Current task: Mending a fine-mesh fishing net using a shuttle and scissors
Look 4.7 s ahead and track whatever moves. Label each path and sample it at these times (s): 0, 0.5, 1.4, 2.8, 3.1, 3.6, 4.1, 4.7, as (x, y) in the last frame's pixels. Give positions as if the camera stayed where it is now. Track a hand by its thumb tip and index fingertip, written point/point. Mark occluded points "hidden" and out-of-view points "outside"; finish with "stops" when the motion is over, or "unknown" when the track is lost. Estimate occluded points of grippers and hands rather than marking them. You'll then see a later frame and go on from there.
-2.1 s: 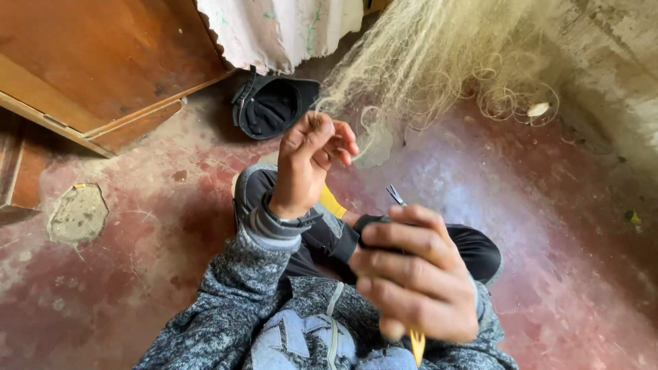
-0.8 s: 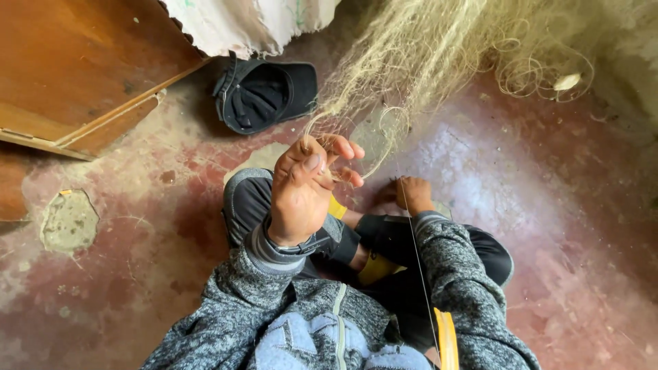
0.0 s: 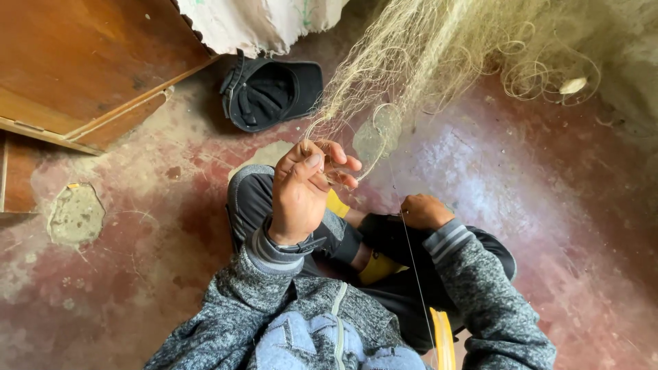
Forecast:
pale fine-mesh fishing net: (432, 53) (433, 55) (446, 66) (459, 50) (440, 46) (439, 50) (453, 43) (449, 59)
black-handled scissors: hidden (411, 214) (404, 210) (463, 87) (457, 86) (459, 85) (376, 135) (365, 188)
left hand: (316, 157)/(318, 170) (307, 159)/(312, 173) (312, 162)/(327, 175) (302, 156)/(313, 170) (296, 156)/(307, 171) (284, 153)/(298, 166) (282, 105)/(291, 115) (276, 130)/(289, 133)
right hand: (401, 214)/(405, 217) (410, 225)/(418, 216) (404, 220)/(418, 188) (450, 119)/(469, 97) (456, 112)/(462, 97) (447, 120)/(463, 96) (386, 159)/(381, 145) (377, 189)/(380, 189)

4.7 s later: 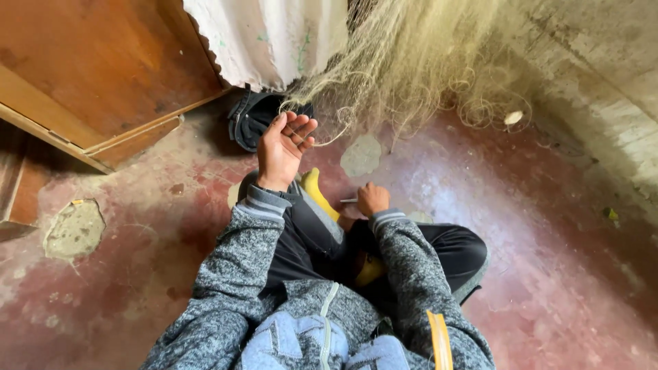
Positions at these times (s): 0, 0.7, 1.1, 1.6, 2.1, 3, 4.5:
pale fine-mesh fishing net: (406, 60) (451, 81) (486, 72) (495, 81) (461, 66) (461, 67) (450, 86)
black-handled scissors: (352, 200) (371, 200) stops
left hand: (283, 115)/(293, 117) (376, 134)/(381, 131) (397, 135)/(401, 128) (368, 138)/(371, 150) (335, 135)/(338, 151) (349, 111)/(356, 108) (340, 123)/(346, 129)
right hand: (362, 196)/(365, 197) (458, 157)/(438, 130) (530, 189)/(524, 162) (550, 203)/(550, 176) (525, 194)/(517, 168) (521, 175)/(515, 152) (504, 171)/(494, 161)

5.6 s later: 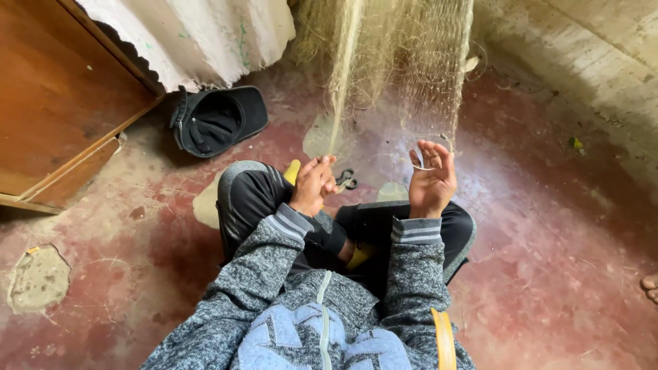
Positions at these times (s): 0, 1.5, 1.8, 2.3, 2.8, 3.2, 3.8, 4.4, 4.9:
pale fine-mesh fishing net: (396, 57) (406, 58) (387, 60) (389, 79) (379, 82) (373, 64) (383, 15) (387, 5) (387, 18)
left hand: (327, 156)/(333, 159) (332, 109)/(341, 107) (296, 127)/(302, 124) (277, 114)/(295, 118) (291, 98)/(301, 104) (282, 92)/(286, 97) (250, 74)/(259, 75) (261, 74)/(277, 72) (258, 79)/(262, 72)
right hand: (454, 156)/(438, 146) (481, 215)/(464, 193) (454, 193)/(436, 174) (495, 190)/(480, 165) (421, 155)/(402, 135) (454, 145)/(446, 147) (513, 113)/(502, 101) (489, 103)/(464, 93) (493, 117)/(477, 101)

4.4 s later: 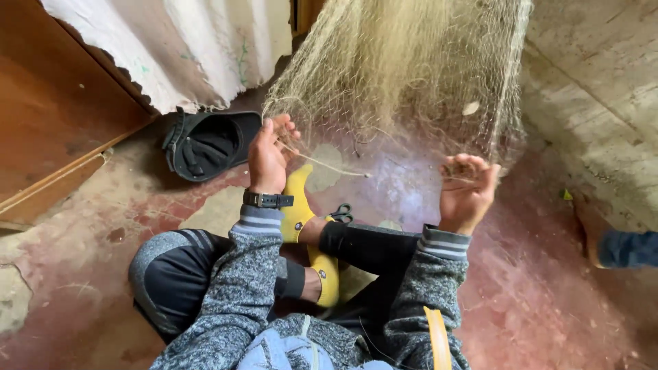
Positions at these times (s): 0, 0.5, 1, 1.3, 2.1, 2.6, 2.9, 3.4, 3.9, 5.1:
pale fine-mesh fishing net: (406, 67) (403, 76) (406, 78) (409, 74) (390, 78) (381, 74) (367, 65) (363, 83) (362, 82) (372, 65)
yellow netting shuttle: (437, 339) (437, 339) (437, 339) (437, 339) (437, 339) (437, 339) (437, 339) outside (344, 235) (377, 221)
left hand: (268, 119)/(285, 117) (264, 123)/(269, 114) (256, 123)/(268, 116) (265, 127)/(264, 119) (235, 126)/(246, 119) (250, 130)/(256, 122) (254, 130)/(264, 126) (256, 134)/(265, 132) (275, 137)/(284, 132) (278, 144)/(282, 141)
right hand: (498, 171)/(475, 158) (499, 180)/(484, 162) (501, 191)/(484, 175) (501, 194)/(497, 174) (472, 185)/(466, 181) (473, 190)/(463, 186) (468, 221)/(461, 211) outside (340, 239)/(336, 228) (385, 208)/(374, 213)

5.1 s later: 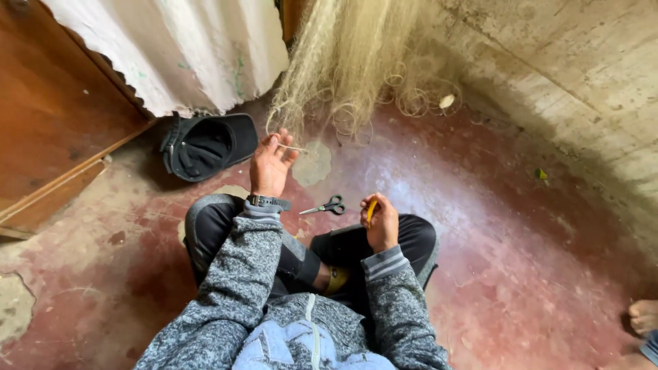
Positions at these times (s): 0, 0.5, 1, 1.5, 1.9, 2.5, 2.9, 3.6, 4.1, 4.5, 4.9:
pale fine-mesh fishing net: (355, 60) (358, 64) (350, 80) (358, 98) (360, 107) (368, 104) (365, 95) (353, 86) (350, 87) (351, 89) (339, 80)
yellow netting shuttle: (371, 210) (366, 219) (365, 171) (414, 229) (419, 236) (445, 236) (446, 232) (422, 220) (408, 228) (417, 226) (376, 227)
left hand: (274, 137)/(277, 135) (292, 140)/(297, 135) (283, 144)/(289, 135) (256, 164)/(261, 165) (254, 165)/(263, 168) (240, 163)/(253, 162) (244, 147)/(238, 158) (252, 130)/(257, 145) (249, 145)/(266, 144) (246, 142)/(256, 146) (271, 144)/(284, 144)
right hand: (378, 194)/(368, 199) (370, 196)/(360, 203) (363, 154)/(353, 142) (401, 215)/(396, 209) (411, 223)/(411, 215) (439, 227)/(442, 221) (442, 217)/(436, 211) (402, 204)/(394, 190) (394, 212)/(386, 210) (409, 207)/(402, 205) (374, 199)/(352, 202)

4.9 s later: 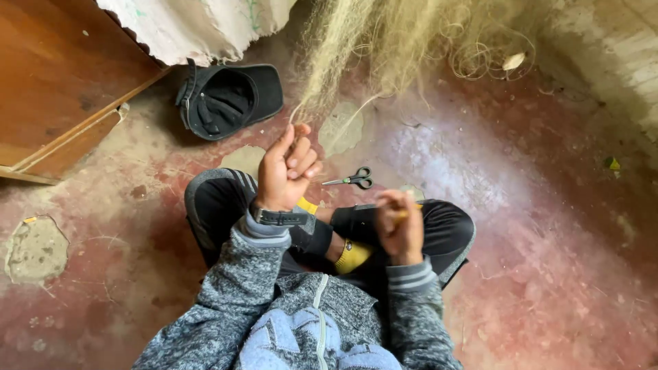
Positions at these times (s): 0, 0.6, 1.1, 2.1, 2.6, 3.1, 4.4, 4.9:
pale fine-mesh fishing net: (386, 46) (391, 61) (396, 65) (415, 69) (421, 66) (418, 69) (389, 62) (379, 59)
yellow netting shuttle: (403, 214) (429, 179) (392, 153) (458, 195) (472, 200) (463, 199) (450, 238) hidden
left hand: (291, 126)/(308, 127) (303, 133)/(321, 131) (333, 148)/(341, 153) (343, 141)/(347, 133) (310, 131)/(323, 137) (346, 147)/(352, 142) (315, 148)/(320, 147) (302, 143)/(310, 144)
right hand: (407, 192)/(381, 192) (461, 163)/(431, 161) (398, 146)/(371, 131) (464, 175)/(457, 171) (477, 186)/(472, 181) (466, 182)/(461, 179) (451, 227)/(423, 221) outside

